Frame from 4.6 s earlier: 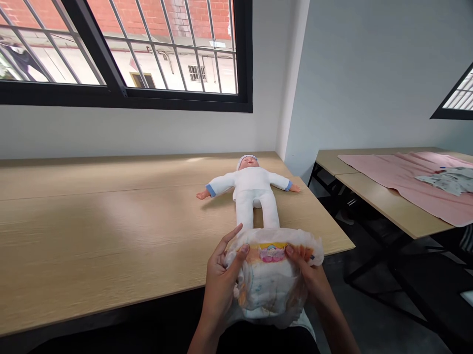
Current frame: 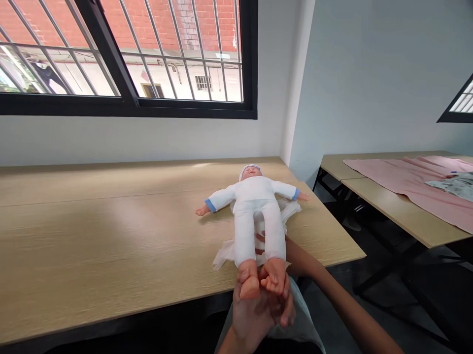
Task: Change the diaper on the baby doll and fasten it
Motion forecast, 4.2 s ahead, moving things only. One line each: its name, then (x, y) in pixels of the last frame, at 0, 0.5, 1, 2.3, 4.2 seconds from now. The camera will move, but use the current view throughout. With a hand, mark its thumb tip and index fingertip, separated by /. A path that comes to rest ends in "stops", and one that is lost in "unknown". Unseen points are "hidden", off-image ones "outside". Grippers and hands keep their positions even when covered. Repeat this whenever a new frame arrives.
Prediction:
white diaper with colorful print: (259, 226) (259, 226) (260, 224) (261, 233) (257, 196)
left hand: (260, 267)/(275, 288) (253, 259)/(268, 275) (254, 253)/(272, 267) (250, 248)/(243, 222) (248, 185)/(246, 182)
right hand: (266, 267)/(252, 245) (269, 273)/(254, 247) (266, 267)/(255, 243) (263, 248)/(251, 242) (274, 185)/(274, 186)

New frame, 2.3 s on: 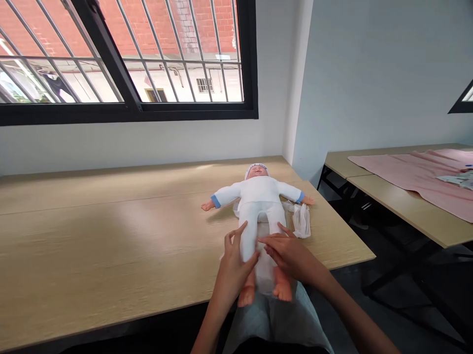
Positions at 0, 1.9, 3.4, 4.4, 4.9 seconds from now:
white diaper with colorful print: (265, 234) (260, 196) (260, 204) (254, 201) (255, 200)
left hand: (255, 249)/(246, 224) (250, 185)/(249, 183) (244, 192)/(238, 193) (286, 205)/(283, 210) (287, 208)/(285, 209)
right hand: (267, 250)/(255, 244) (277, 184)/(278, 186) unknown

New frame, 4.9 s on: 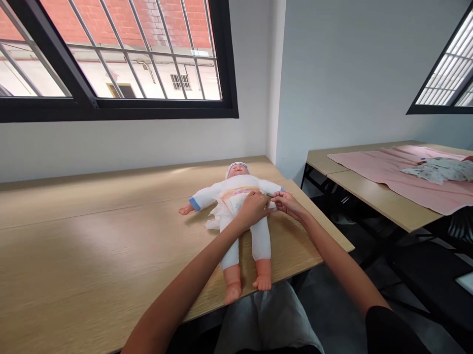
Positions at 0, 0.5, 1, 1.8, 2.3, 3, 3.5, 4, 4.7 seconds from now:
left hand: (270, 210)/(269, 211) (267, 205)/(267, 209) (260, 202)/(265, 201) (267, 195)/(267, 197) (268, 207)/(265, 211) (270, 212)/(268, 203) (273, 209)/(265, 196) (271, 204)/(265, 196) (270, 209)/(268, 204)
right hand: (272, 199)/(274, 197) (273, 201)/(272, 195) (271, 205)/(269, 197) (274, 201)/(278, 196) (275, 199)/(283, 199) (266, 186)/(274, 188) (265, 185)/(273, 186) (266, 185)/(273, 187) (258, 190)/(264, 190)

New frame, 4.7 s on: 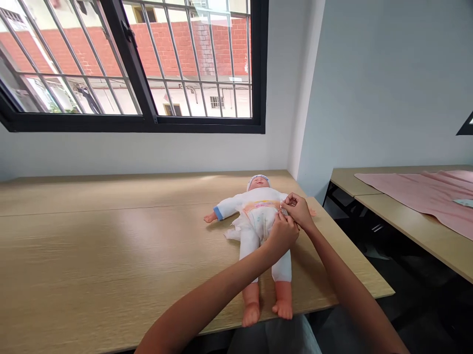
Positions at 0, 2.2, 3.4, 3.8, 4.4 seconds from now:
left hand: (292, 225)/(290, 220) (238, 217)/(239, 214) unknown
right hand: (282, 204)/(287, 204) (292, 193)/(292, 198) (230, 237)/(226, 241) (238, 216)/(233, 212) (242, 210)/(238, 206)

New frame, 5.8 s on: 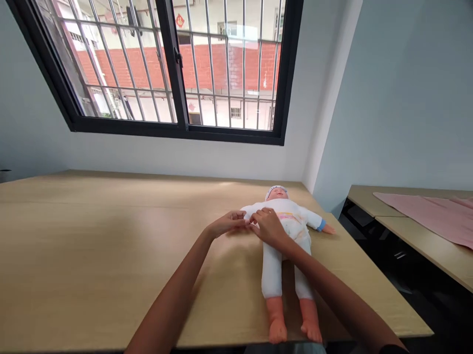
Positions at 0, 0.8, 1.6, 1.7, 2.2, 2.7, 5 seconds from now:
left hand: (249, 223)/(247, 224) (272, 230)/(276, 218) (265, 220)/(269, 218) (263, 217)/(268, 217) (253, 215)/(251, 221) (250, 215)/(250, 221) unknown
right hand: (249, 225)/(251, 224) (283, 211)/(285, 216) (308, 200)/(307, 201) (317, 203)/(316, 203) (331, 216)/(329, 218) (327, 216)/(323, 221) (315, 216)/(315, 223)

